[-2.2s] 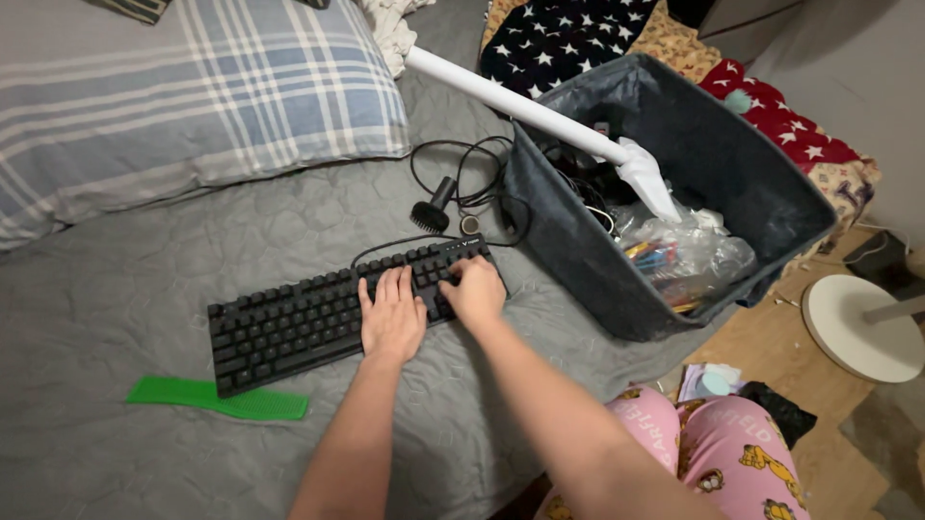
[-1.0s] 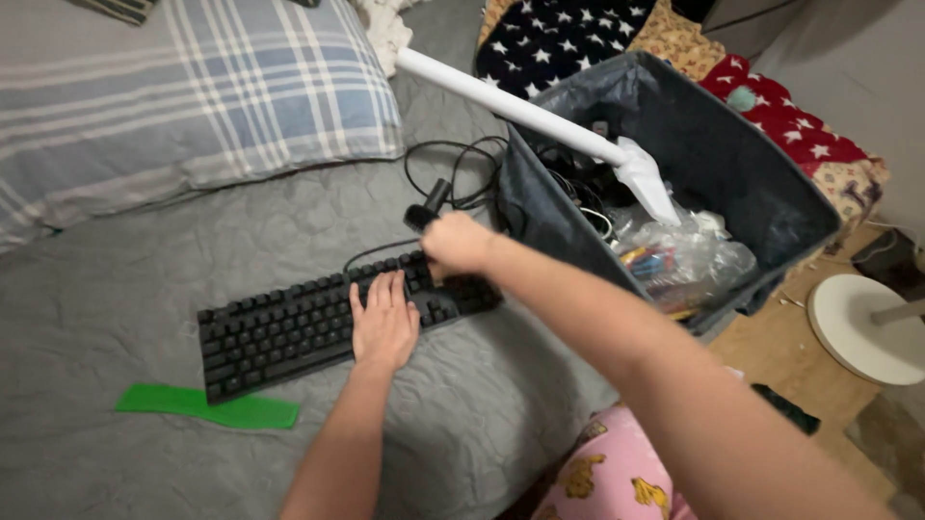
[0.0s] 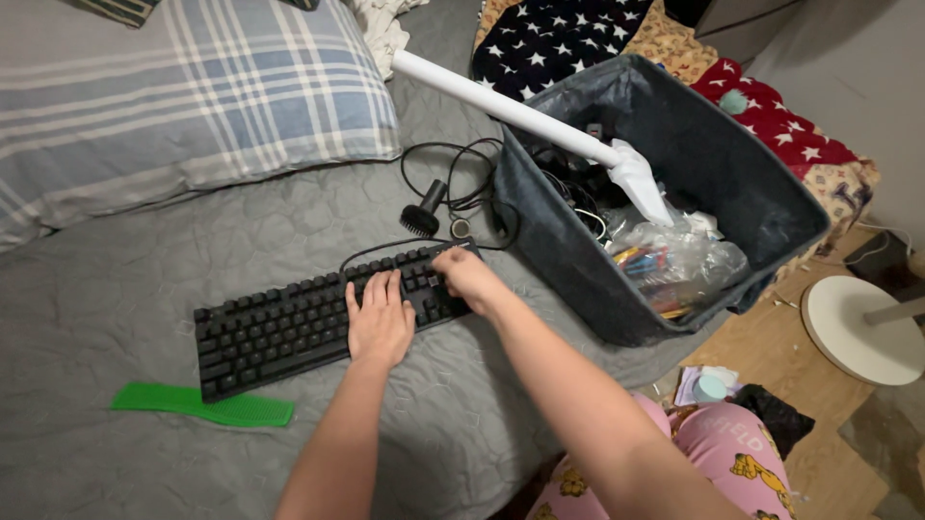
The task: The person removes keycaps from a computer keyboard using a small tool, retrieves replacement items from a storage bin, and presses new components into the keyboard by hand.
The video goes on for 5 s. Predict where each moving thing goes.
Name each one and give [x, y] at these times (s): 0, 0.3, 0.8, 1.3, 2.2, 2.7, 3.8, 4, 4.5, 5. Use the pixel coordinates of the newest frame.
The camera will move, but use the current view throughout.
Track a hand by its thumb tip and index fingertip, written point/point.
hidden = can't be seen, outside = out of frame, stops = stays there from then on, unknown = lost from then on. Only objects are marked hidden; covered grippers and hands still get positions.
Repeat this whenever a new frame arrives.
small dark keycap puller: [438, 272] hidden hidden hidden [458, 278] [507, 300] [512, 327] stops
black keycap: hidden hidden hidden hidden hidden [496, 302] [499, 331] stops
right hand: [433, 264]/[432, 265] [416, 288]/[431, 282] [414, 287]/[431, 277] [403, 281]/[430, 271] [462, 289]/[458, 267] [503, 317]/[498, 298] [501, 344]/[494, 326] [504, 347]/[491, 333] [500, 348]/[493, 323] [499, 348]/[489, 320]

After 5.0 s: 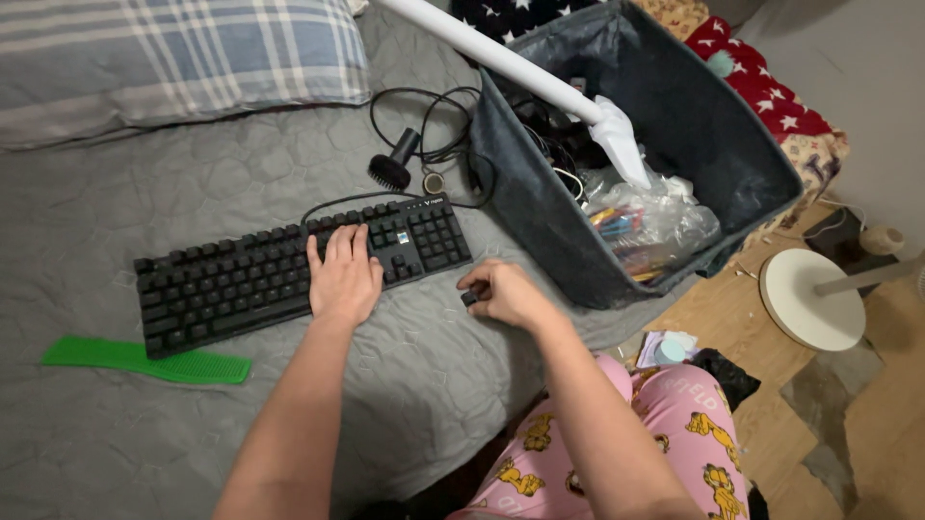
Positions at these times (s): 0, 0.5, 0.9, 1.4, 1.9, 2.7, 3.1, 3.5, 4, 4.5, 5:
small dark keycap puller: [481, 292] [396, 235] hidden hidden hidden hidden hidden hidden [463, 298] [424, 252] hidden
black keycap: [390, 238] hidden hidden hidden hidden hidden hidden hidden [455, 306] [457, 305] hidden
right hand: [469, 314]/[461, 285] [394, 243]/[396, 236] [389, 252]/[404, 240] [388, 237]/[391, 239] [393, 245]/[396, 244] [402, 256]/[387, 239] [393, 232]/[385, 214] [444, 297]/[431, 281] [465, 314]/[452, 300] [427, 270]/[422, 252] [372, 241]/[392, 237]

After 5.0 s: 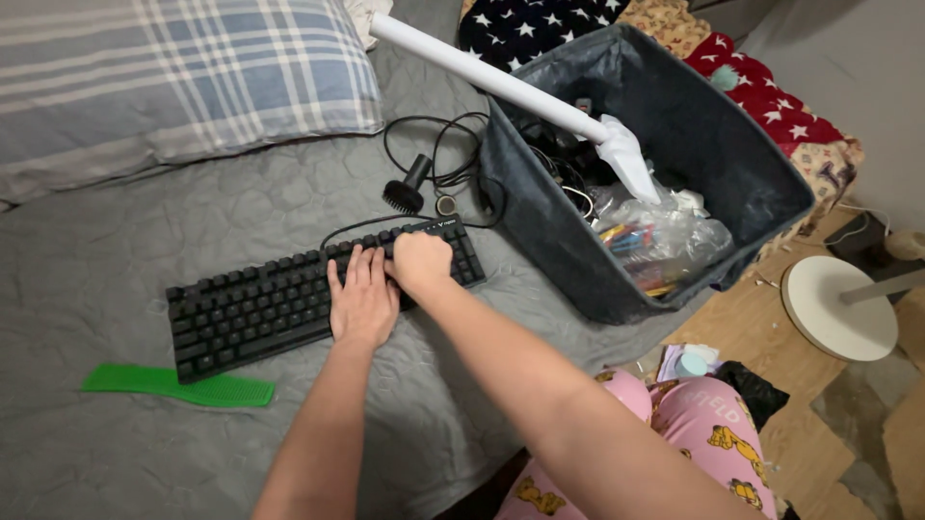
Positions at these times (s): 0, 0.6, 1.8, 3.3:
right hand: [388, 261]/[406, 256] [384, 262]/[398, 253] [390, 271]/[391, 262] [462, 341]/[449, 323]

